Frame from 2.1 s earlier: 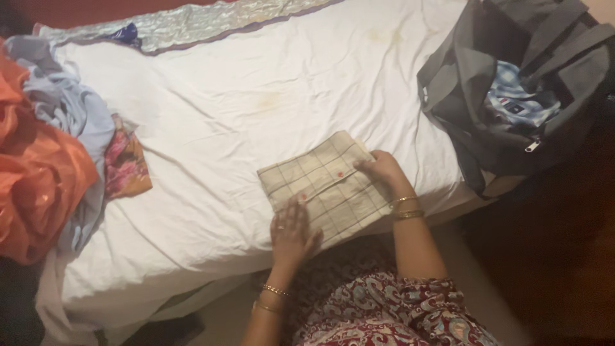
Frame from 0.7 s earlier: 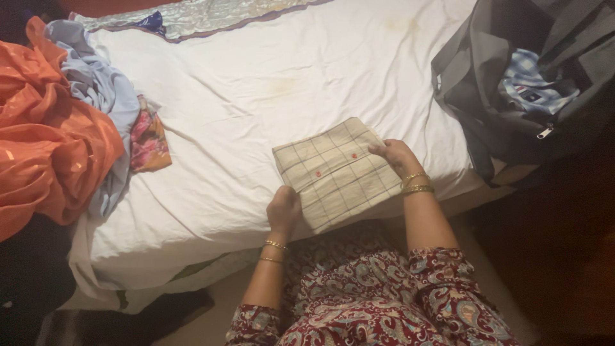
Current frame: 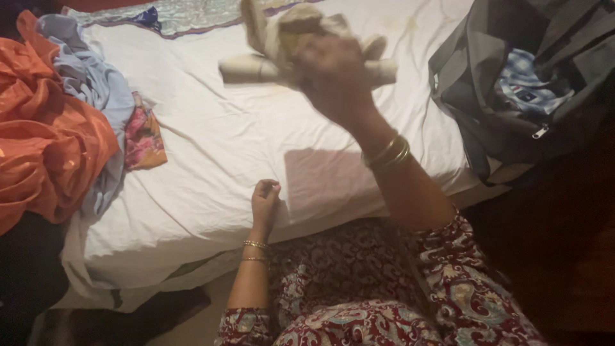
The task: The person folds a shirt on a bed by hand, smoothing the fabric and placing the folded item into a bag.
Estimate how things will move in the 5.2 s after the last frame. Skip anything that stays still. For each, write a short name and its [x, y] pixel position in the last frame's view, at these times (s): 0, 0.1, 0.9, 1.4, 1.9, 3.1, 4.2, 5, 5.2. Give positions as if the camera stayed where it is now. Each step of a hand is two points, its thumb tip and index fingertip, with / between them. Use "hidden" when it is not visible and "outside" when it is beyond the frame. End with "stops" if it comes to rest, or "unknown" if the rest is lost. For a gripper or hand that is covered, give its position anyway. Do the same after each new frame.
beige checked shirt: [298, 48] [299, 116] [311, 152] [306, 148] [309, 156] stops
left hand: [278, 187]/[277, 185] [272, 186]/[270, 184] [266, 189]/[265, 185] [290, 109]/[288, 101] [301, 133]/[295, 123] [290, 156]/[268, 147] [277, 163]/[259, 151] [267, 166]/[262, 155] [267, 167]/[263, 156]
right hand: [305, 78]/[303, 65] [310, 136]/[309, 135] [316, 194]/[315, 190] [307, 122]/[306, 121] [301, 140]/[302, 120] [320, 149]/[335, 133] stops

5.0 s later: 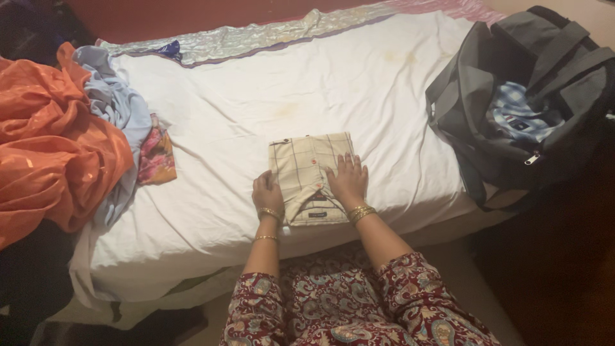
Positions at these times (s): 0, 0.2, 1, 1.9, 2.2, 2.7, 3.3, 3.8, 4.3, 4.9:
left hand: [274, 183]/[270, 172] [273, 184]/[270, 173] [275, 184]/[275, 177] [294, 181]/[292, 172] [336, 196]/[323, 175] [329, 192]/[315, 172] [322, 189]/[309, 171] stops
right hand: [326, 169]/[340, 155] [327, 169]/[341, 156] [325, 187]/[328, 182] [327, 186]/[329, 185] [328, 186]/[329, 183] [328, 186]/[332, 178] [331, 185]/[333, 181] [334, 180]/[334, 179] [329, 183]/[334, 173] [331, 183]/[334, 177]

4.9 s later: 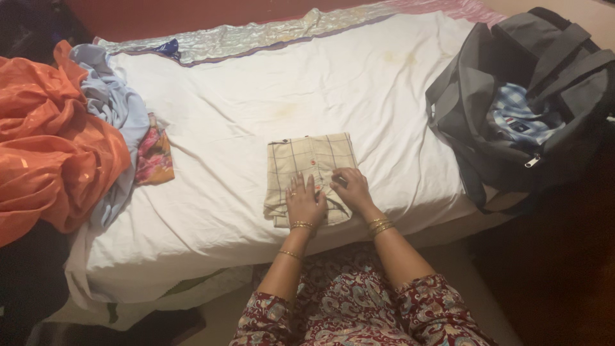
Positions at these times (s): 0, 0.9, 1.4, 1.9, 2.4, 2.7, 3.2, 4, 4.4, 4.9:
left hand: [323, 194]/[310, 175] [323, 195]/[314, 184] [323, 195]/[312, 190] [320, 195]/[313, 187] [319, 197]/[318, 181] [319, 197]/[319, 181] [320, 196]/[318, 183] [321, 198]/[310, 178] [320, 198]/[312, 187] [320, 197]/[314, 187]

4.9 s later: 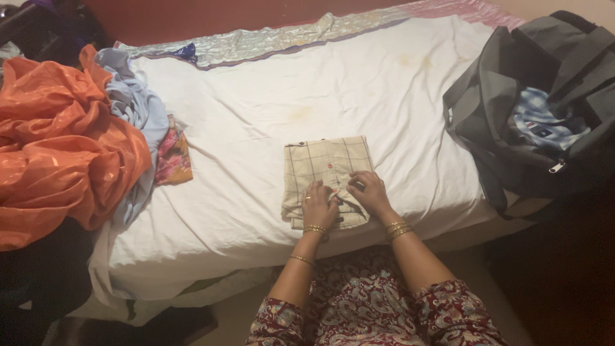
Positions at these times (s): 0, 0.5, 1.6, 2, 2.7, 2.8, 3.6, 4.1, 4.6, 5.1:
left hand: [335, 199]/[329, 190] [333, 188]/[323, 179] [321, 163]/[309, 155] [319, 167]/[305, 158] [320, 167]/[304, 160] [320, 167]/[304, 160] [319, 172]/[300, 163] [309, 179]/[293, 169] [303, 186]/[287, 175] [301, 190]/[285, 178]
right hand: [348, 188]/[351, 186] [346, 175]/[348, 173] [316, 177]/[323, 154] [322, 174]/[329, 154] [322, 169]/[337, 154] [322, 169]/[338, 154] [330, 175]/[345, 158] [341, 177]/[354, 162] [347, 181]/[362, 165] [348, 185]/[367, 167]

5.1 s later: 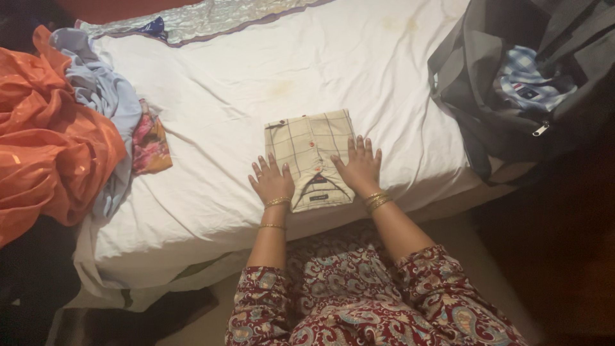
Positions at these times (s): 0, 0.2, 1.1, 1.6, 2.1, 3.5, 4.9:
left hand: [286, 166]/[269, 154] [286, 167]/[268, 155] [300, 145]/[291, 136] [310, 129]/[303, 122] [310, 126]/[302, 122] [306, 127]/[286, 122] [301, 138]/[271, 134]
right hand: [333, 157]/[352, 138] [334, 158]/[353, 139] [324, 143]/[328, 129] [309, 133]/[313, 118] [313, 131]/[324, 116] [306, 129]/[320, 117] [312, 136]/[338, 121]

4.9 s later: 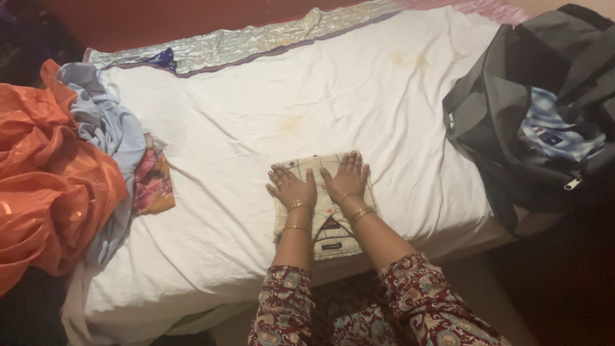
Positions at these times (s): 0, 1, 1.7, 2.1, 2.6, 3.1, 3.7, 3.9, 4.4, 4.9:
beige checked shirt: [324, 204] [324, 204] [324, 204] [324, 204] [324, 204] [324, 204] [324, 204] [324, 204] [330, 190] [373, 205]
left hand: [310, 171]/[278, 166] [305, 183]/[272, 179] [300, 191]/[270, 185] [300, 192]/[271, 185] [300, 192]/[271, 185] [296, 198]/[271, 199] [296, 233]/[298, 222] [307, 233]/[310, 225] [331, 211]/[334, 204] [372, 277]/[368, 235]
right hand: [322, 169]/[349, 153] [333, 178]/[360, 162] [341, 184]/[369, 167] [342, 184]/[370, 167] [343, 184]/[369, 168] [345, 189]/[369, 170] [378, 190]/[395, 172] [415, 187]/[409, 173] [416, 206]/[386, 192] [397, 209]/[375, 204]

